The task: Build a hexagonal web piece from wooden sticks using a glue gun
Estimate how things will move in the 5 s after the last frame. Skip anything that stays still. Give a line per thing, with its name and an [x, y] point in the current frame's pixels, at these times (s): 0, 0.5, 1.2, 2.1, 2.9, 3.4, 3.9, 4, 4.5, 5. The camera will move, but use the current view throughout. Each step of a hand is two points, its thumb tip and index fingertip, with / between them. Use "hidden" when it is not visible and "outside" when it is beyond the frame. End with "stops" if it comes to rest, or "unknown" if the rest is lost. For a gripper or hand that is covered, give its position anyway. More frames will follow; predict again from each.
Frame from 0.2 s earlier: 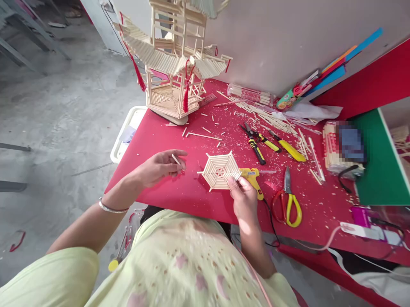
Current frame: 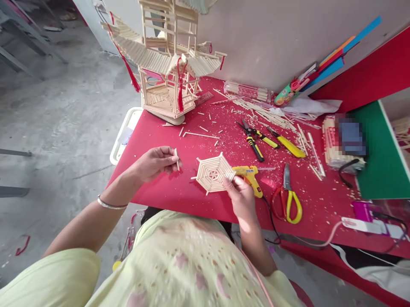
hexagonal stick web: [214, 174] [200, 183] [199, 185] [199, 186] [199, 186] [201, 182] [206, 172] [206, 172] [197, 174] [194, 182]
short wooden stick: [177, 159] [183, 163] [188, 171] [189, 172] [190, 172] [192, 166] hidden hidden hidden hidden
left hand: [180, 159]/[177, 160] [191, 163]/[184, 165] [195, 172]/[188, 171] [198, 174]/[189, 172] [199, 173]/[189, 172] [196, 160]/[189, 169] [197, 164]/[198, 169] [196, 161]/[197, 168] [192, 164]/[189, 166] [193, 172]/[190, 172]
right hand: [224, 180]/[220, 177] [212, 187]/[208, 185] [211, 188]/[208, 189] [211, 188]/[209, 191] [211, 188]/[209, 192] [212, 186]/[209, 186] [217, 179]/[213, 180] [216, 180]/[212, 181] [213, 184]/[217, 171] [213, 179]/[215, 162]

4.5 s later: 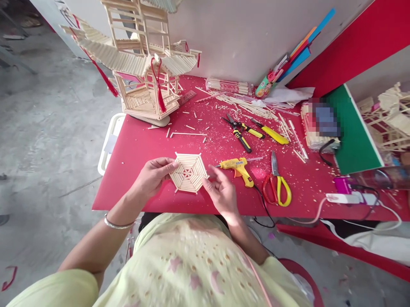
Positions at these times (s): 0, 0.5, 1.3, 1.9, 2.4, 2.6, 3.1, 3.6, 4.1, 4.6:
hexagonal stick web: [188, 173] [186, 181] [186, 185] [180, 173] [181, 162] stops
long wooden stick: [189, 134] [189, 134] [189, 134] [189, 134] [189, 134] [189, 134] [195, 132] [175, 130] [172, 143] [175, 146]
left hand: [180, 164]/[178, 165] [182, 171]/[180, 172] [184, 173]/[183, 175] [183, 160]/[179, 161] unknown
right hand: [204, 180]/[207, 167] [203, 175]/[203, 159] [204, 176]/[197, 168] [228, 174]/[225, 168] [245, 174]/[243, 167] [247, 173]/[246, 166] [245, 178]/[245, 166] [222, 156]/[218, 148] [185, 145]/[181, 144] [192, 151]/[189, 149]

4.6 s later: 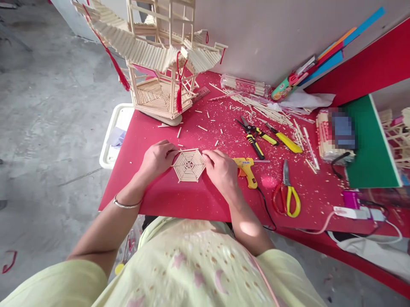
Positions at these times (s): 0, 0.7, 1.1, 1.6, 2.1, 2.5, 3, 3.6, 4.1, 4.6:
long wooden stick: [188, 150] [192, 136] [202, 159] [200, 169] [201, 153] [215, 130] [219, 126] [216, 126] [217, 126] [221, 130]
red and yellow scissors: [286, 189] [287, 181] [297, 189] [212, 175] [212, 164] [215, 152] stops
left hand: [176, 151]/[177, 154] [186, 153]/[187, 149] [205, 164]/[212, 169] [206, 181]/[208, 165] [203, 166]/[207, 150] [213, 143]/[223, 127] [220, 137]/[224, 125] [220, 135]/[223, 123] [221, 137]/[221, 122] [220, 138]/[223, 126]
right hand: [206, 156]/[202, 153] [269, 176]/[272, 169] [296, 199]/[315, 194] [211, 192]/[219, 170] [216, 180]/[220, 158] [225, 162]/[224, 148] [229, 155]/[225, 147] [226, 154]/[226, 139] [226, 155]/[222, 148] [225, 155]/[221, 148]

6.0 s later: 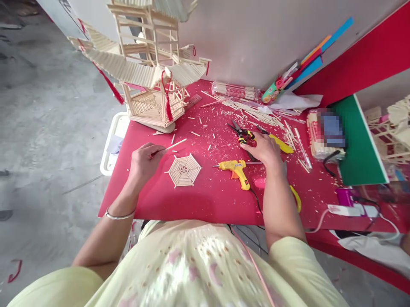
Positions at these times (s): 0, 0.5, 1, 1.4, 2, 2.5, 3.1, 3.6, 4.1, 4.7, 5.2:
long wooden stick: [173, 146] [178, 152] [179, 156] [178, 156] [178, 156] [179, 157] [179, 157] [179, 158] [179, 158] [175, 152] [192, 137]
black and yellow pliers: [244, 136] [246, 129] [208, 144] [205, 145] [203, 147] [203, 147] [202, 147] [203, 148] [203, 149] [214, 144] [199, 174]
left hand: [166, 151]/[167, 152] [168, 155]/[171, 157] [169, 158]/[172, 159] [167, 157]/[170, 158] [168, 157]/[170, 159] [172, 158]/[173, 157] [171, 158]/[173, 159] [171, 158]/[173, 159] [171, 158]/[173, 160] [166, 153]/[168, 155] [184, 145]/[181, 146]
right hand: [242, 143]/[255, 133] [243, 129]/[241, 133] [214, 146]/[200, 147] [208, 146]/[196, 148] [206, 147]/[198, 150] [206, 147]/[198, 150] [205, 148]/[198, 150] [205, 148]/[198, 151] [205, 149]/[197, 152] [225, 143]/[199, 147] [190, 201]/[200, 163]

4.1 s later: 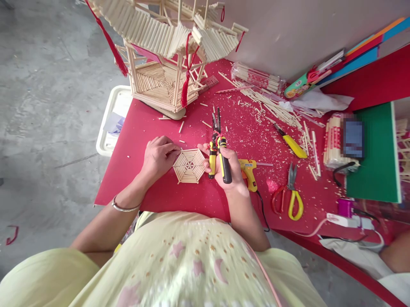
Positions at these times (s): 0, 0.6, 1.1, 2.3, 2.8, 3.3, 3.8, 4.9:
long wooden stick: [187, 150] [183, 143] [208, 129] [219, 146] [216, 151] [217, 155] [210, 145] [200, 132]
black and yellow pliers: [218, 145] [235, 143] [213, 174] [219, 175] [214, 176] [217, 178] [223, 181] [235, 176]
left hand: [178, 149]/[180, 151] [174, 144]/[176, 145] [203, 142]/[197, 141] [212, 161]/[209, 167] [217, 173]/[195, 176] [216, 170]/[202, 174] [211, 159]/[194, 171] [210, 136]/[211, 136]
right hand: [222, 147]/[211, 147] [251, 144]/[216, 144] [200, 204]/[216, 163] [211, 204]/[223, 165] [213, 206]/[217, 171] [212, 208]/[224, 166] [217, 209]/[219, 173] [226, 207]/[222, 181]

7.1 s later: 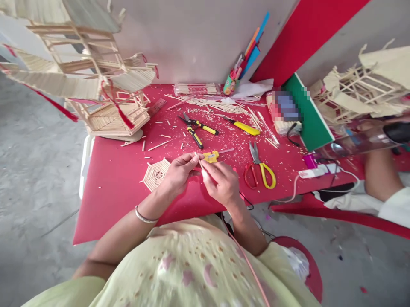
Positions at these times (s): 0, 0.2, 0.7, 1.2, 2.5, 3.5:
short wooden stick: [197, 159] [226, 170] [207, 164] [146, 157] [152, 157] [147, 155]
red and yellow scissors: [258, 166] [259, 165] [263, 160] [168, 165] [178, 165] [174, 173]
left hand: [203, 158]/[202, 159] [231, 167]/[228, 166] [210, 161]/[207, 161] [153, 156]/[155, 155] [157, 156]/[155, 161] [152, 158]/[149, 155]
right hand: [208, 172]/[202, 159] [256, 173]/[263, 163] [252, 168]/[269, 155] [164, 175]/[169, 155] [170, 171]/[173, 161] [171, 180]/[169, 169]

